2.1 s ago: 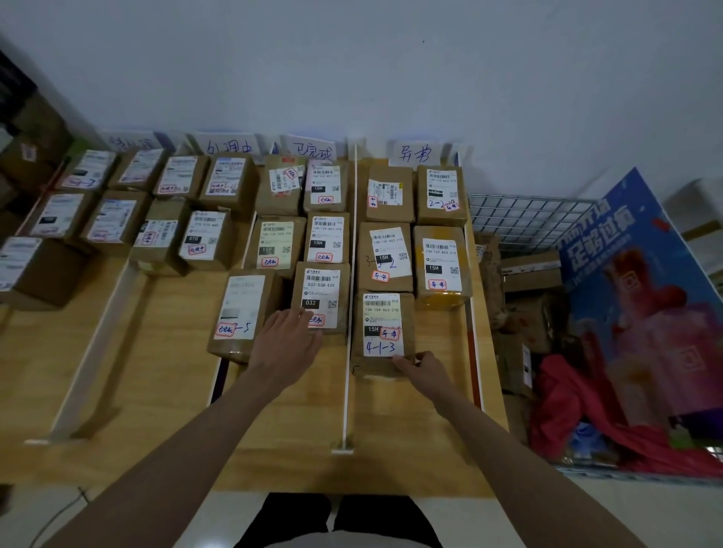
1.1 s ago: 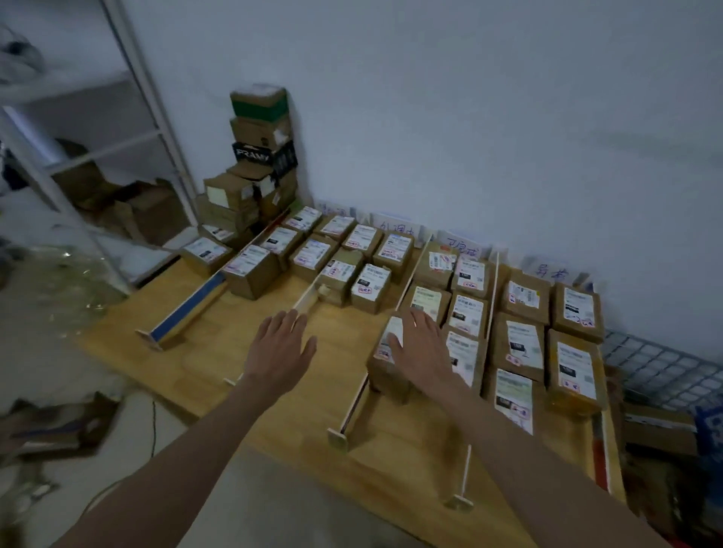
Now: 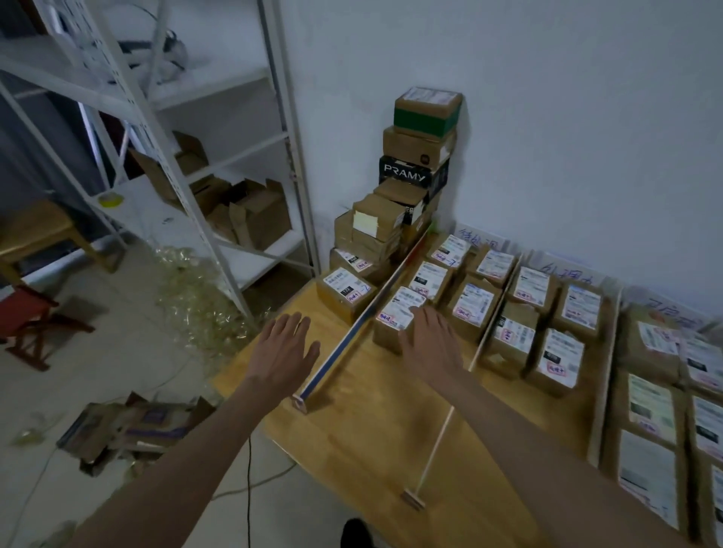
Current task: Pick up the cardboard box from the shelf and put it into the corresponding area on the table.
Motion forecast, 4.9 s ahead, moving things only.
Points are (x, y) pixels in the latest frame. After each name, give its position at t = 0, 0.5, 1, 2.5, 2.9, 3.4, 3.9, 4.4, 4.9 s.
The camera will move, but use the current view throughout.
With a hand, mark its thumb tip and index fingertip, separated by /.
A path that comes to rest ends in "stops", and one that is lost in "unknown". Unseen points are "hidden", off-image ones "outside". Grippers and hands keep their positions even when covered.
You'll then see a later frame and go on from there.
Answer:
small brown cardboard box with white label: (377, 217) (377, 217) (377, 217) (351, 239) (347, 239) (366, 259) (431, 337) (556, 510) outside
left hand: (320, 337)/(308, 312) (320, 263)/(314, 248) (339, 206)/(339, 199) (330, 226)/(336, 222) (339, 221)/(345, 221) (361, 232)/(367, 231) (394, 295)/(400, 285) (495, 434)/(491, 412) outside/(682, 530)
right hand: (404, 328)/(412, 307) (386, 272)/(399, 263) (380, 227)/(394, 226) (369, 239)/(382, 246) (354, 242)/(361, 245) (375, 271)/(376, 269) (438, 355)/(437, 357) (569, 547)/outside outside

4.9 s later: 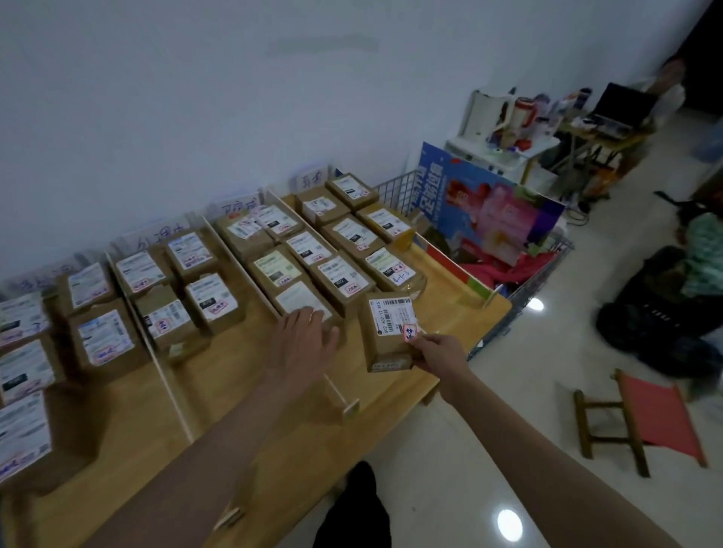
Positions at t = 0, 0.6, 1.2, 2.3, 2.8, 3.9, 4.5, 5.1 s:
small brown cardboard box with white label: (390, 331) (428, 258) (423, 253) stops
left hand: (333, 324)/(322, 315) (381, 256)/(368, 253) (407, 250)/(389, 259) (397, 245)/(380, 247) (341, 247)/(316, 252) outside outside outside
right hand: (411, 338)/(410, 338) (446, 256)/(446, 259) (442, 245)/(441, 248) (430, 233)/(426, 231) (375, 216)/(360, 219) (140, 438)/(119, 418) (33, 492)/(16, 467) outside

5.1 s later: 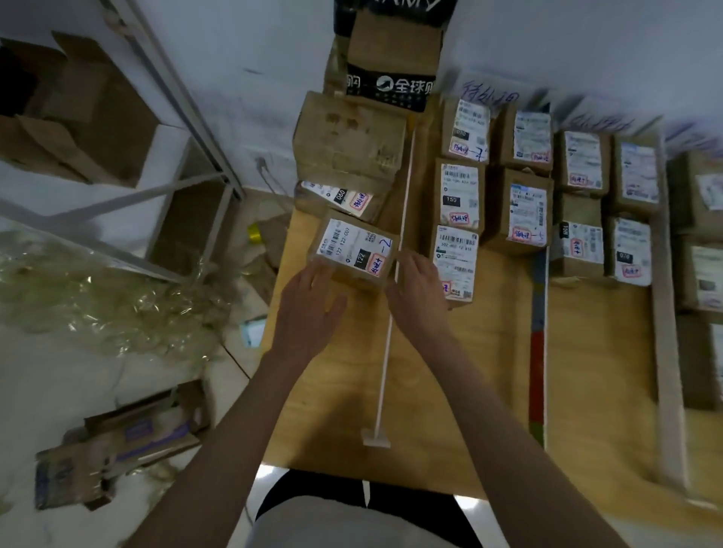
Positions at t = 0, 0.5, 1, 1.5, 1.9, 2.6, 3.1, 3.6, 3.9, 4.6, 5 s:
brown cardboard box with label marked -2: (354, 249) (338, 265) (338, 273) (329, 270) (337, 270) (537, 352) (630, 391) (610, 341) (597, 327) (582, 326) (585, 324)
left hand: (342, 295)/(333, 270) (316, 282)/(307, 265) (330, 270)/(323, 278) (319, 267)/(314, 278) (327, 268)/(319, 279) (553, 364)/(528, 368) (656, 400)/(619, 402) (622, 340)/(598, 356) (608, 329)/(580, 338) (588, 326)/(561, 315) (589, 327)/(555, 305)
right hand: (392, 277)/(397, 253) (357, 297)/(363, 271) (357, 305)/(356, 284) (373, 301)/(374, 275) (424, 289)/(433, 265) (667, 408)/(677, 377) outside (711, 360)/(717, 337) (693, 349)/(696, 327) (682, 342)/(683, 320) (690, 347)/(693, 323)

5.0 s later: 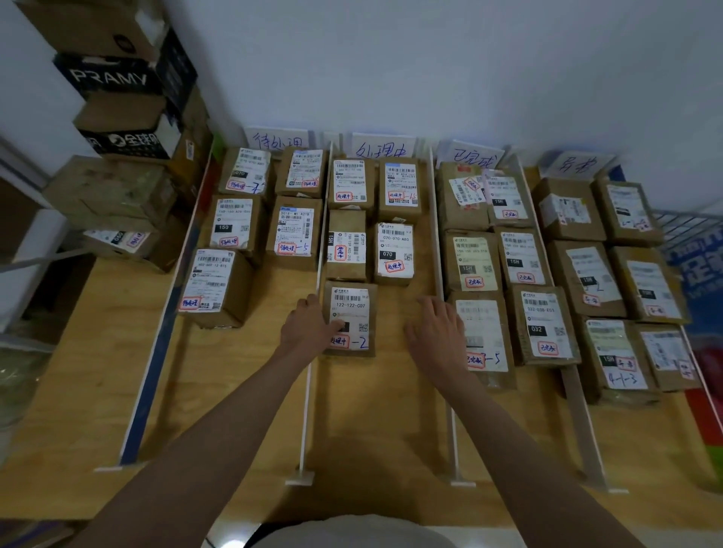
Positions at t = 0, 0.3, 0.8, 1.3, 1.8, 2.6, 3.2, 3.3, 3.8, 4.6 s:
cardboard box with black printed tape: (128, 125) (128, 125) (128, 125) (128, 125) (128, 125) (125, 121) (70, 133) (67, 145) (65, 196) (75, 261)
left hand: (342, 320)/(316, 305) (308, 316)/(291, 303) (172, 378)/(157, 354) (28, 331)/(15, 310) outside (80, 117)/(81, 125) outside/(39, 125) outside/(44, 132) (3, 166)/(28, 170) (26, 223)/(64, 226)
right hand: (412, 320)/(420, 299) (403, 319)/(414, 290) (298, 360)/(310, 319) (149, 313)/(165, 273) (84, 214)/(111, 186) (123, 126)/(141, 119) (85, 120)/(96, 123) (85, 134)/(91, 145) (58, 192)/(93, 191) (83, 266)/(86, 270)

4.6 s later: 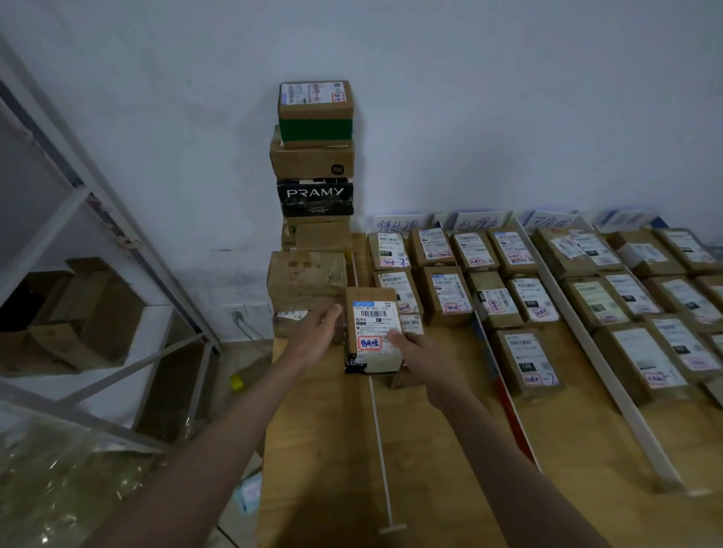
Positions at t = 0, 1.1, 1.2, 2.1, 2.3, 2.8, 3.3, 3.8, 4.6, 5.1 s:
cardboard box with black printed tape: (373, 330) (488, 366) (484, 364) (450, 346) stops
cardboard box with green stripe: (315, 111) (315, 111) (315, 111) (315, 111) (315, 111) (315, 111) (315, 111) (315, 111) (318, 101) (341, 183)
left hand: (339, 303)/(343, 305) (434, 366)/(419, 356) (435, 364)/(419, 352) (427, 364)/(414, 352) (428, 365)/(414, 353) (384, 350)/(364, 340) (301, 313)/(284, 302) (278, 182)/(264, 174) (296, 99)/(284, 104) (310, 153)/(305, 144)
right hand: (391, 331)/(383, 336) (506, 369)/(497, 374) (499, 367)/(494, 372) (467, 354)/(465, 361) (477, 351)/(477, 349) (459, 328)/(456, 307) (385, 295)/(388, 279) (346, 174)/(355, 164) (349, 95)/(350, 103) (358, 191)/(390, 177)

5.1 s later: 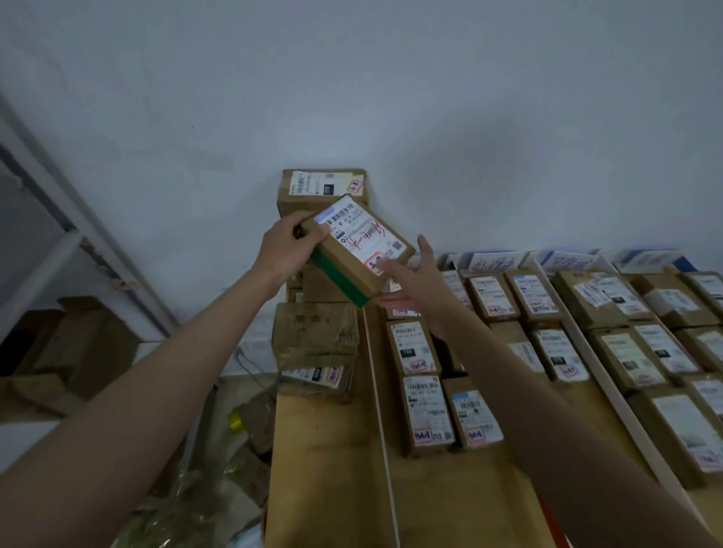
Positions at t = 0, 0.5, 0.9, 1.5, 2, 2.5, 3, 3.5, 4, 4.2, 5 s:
cardboard box with green stripe: (357, 247) (373, 365) (416, 410) (612, 523) outside outside outside outside outside outside outside
left hand: (325, 219)/(318, 205) (343, 330)/(335, 307) (359, 418)/(353, 400) (526, 509)/(513, 480) outside outside outside outside outside outside outside
right hand: (378, 263)/(411, 239) (397, 380)/(397, 388) (438, 424)/(438, 436) outside outside outside outside outside outside outside outside

